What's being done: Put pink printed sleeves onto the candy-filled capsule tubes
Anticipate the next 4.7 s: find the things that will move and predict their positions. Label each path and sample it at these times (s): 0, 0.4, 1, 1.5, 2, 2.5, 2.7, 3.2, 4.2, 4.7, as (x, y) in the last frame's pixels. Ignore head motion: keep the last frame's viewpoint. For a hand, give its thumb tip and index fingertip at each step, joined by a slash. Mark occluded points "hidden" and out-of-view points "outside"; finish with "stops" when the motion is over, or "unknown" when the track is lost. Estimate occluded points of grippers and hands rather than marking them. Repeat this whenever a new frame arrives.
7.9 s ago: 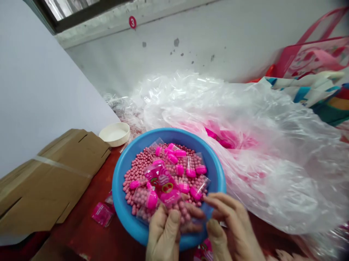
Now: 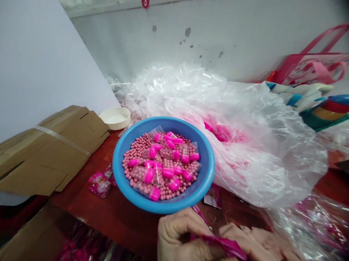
pink printed sleeve: (222, 245) (181, 202) (157, 173) (148, 170) (152, 168) (158, 168) (162, 168) (167, 165) (177, 168) (175, 163)
candy-filled tube with pink cap: (171, 188) (171, 188) (171, 188) (171, 188) (176, 179) (179, 181) (182, 182) (186, 183) (193, 188) (190, 188)
left hand: (224, 248)/(217, 242) (186, 204)/(180, 201) (157, 169)/(152, 171) (142, 162)/(144, 162) (145, 160)/(151, 159) (153, 164)/(162, 169) (158, 167)/(163, 171) (176, 168)/(169, 169) (190, 178)/(190, 175) (185, 174)/(190, 169)

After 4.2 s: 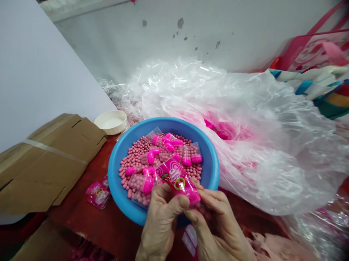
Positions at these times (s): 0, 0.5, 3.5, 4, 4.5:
pink printed sleeve: (176, 178) (173, 173) (170, 167) (169, 167) (174, 171)
candy-filled tube with pink cap: (195, 202) (192, 200) (180, 189) (178, 188) (182, 193)
left hand: (191, 194)/(190, 188) (185, 188)/(191, 180) (170, 176)/(175, 182) unknown
right hand: (189, 206)/(197, 196) (185, 201)/(182, 192) unknown

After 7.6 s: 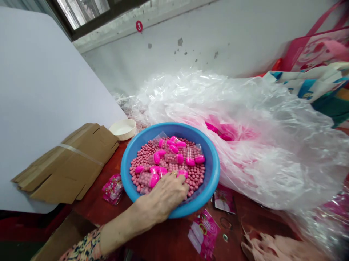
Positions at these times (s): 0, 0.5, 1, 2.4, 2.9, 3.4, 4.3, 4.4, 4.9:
pink printed sleeve: (205, 231) (205, 231) (205, 231) (222, 241) (226, 244) (199, 216) (159, 173) (155, 170) (151, 166)
left hand: (178, 190)/(188, 191) (183, 190)/(188, 193) (182, 177)/(185, 178) (226, 243)/(227, 258) (226, 248)/(226, 254) (203, 221)/(195, 213) (163, 175)/(157, 169) (159, 171)/(151, 168) (153, 164)/(147, 166)

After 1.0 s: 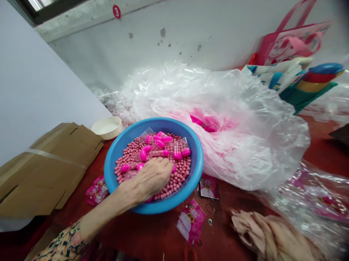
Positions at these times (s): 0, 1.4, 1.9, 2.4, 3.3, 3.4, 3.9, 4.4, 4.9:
pink printed sleeve: (193, 219) (206, 227) (209, 230) (184, 208) (144, 170) (140, 168) (136, 164) (135, 164) (140, 160)
candy-filled tube with pink cap: hidden (166, 176) (166, 176) (166, 176) (166, 176) (166, 176) (162, 173) (156, 174) (156, 175)
left hand: (168, 171)/(173, 172) (209, 230)/(210, 242) (208, 235)/(208, 240) (186, 213)/(179, 207) (147, 172)/(141, 167) (143, 169)/(135, 166) (137, 162)/(132, 165) (137, 160)/(135, 161) (145, 164)/(142, 164)

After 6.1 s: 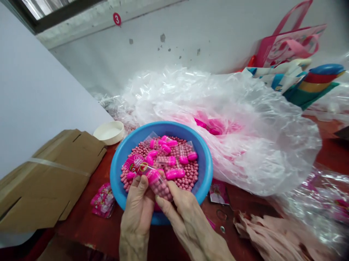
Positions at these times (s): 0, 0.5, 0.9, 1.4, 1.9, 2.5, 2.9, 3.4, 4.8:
pink printed sleeve: (143, 169) (144, 171) (147, 167) (145, 166) (150, 167) (151, 172) (146, 165) (152, 166) (80, 230)
candy-filled tube with pink cap: (160, 185) (162, 191) (159, 185) (158, 182) (163, 185) (162, 188) (158, 182) (159, 182) (85, 244)
left hand: (147, 173)/(145, 173) (144, 181)/(154, 174) (152, 173)/(161, 172) (153, 173)/(153, 167) (157, 177)/(164, 170) (157, 177)/(166, 173) (148, 171)/(154, 168) (153, 173)/(159, 173) (98, 239)/(93, 230)
right hand: (161, 195)/(156, 182) (162, 201)/(157, 180) (159, 194)/(153, 181) (162, 190)/(158, 183) (165, 191)/(156, 188) (160, 197)/(152, 191) (161, 195)/(155, 183) (155, 192)/(160, 199) unknown

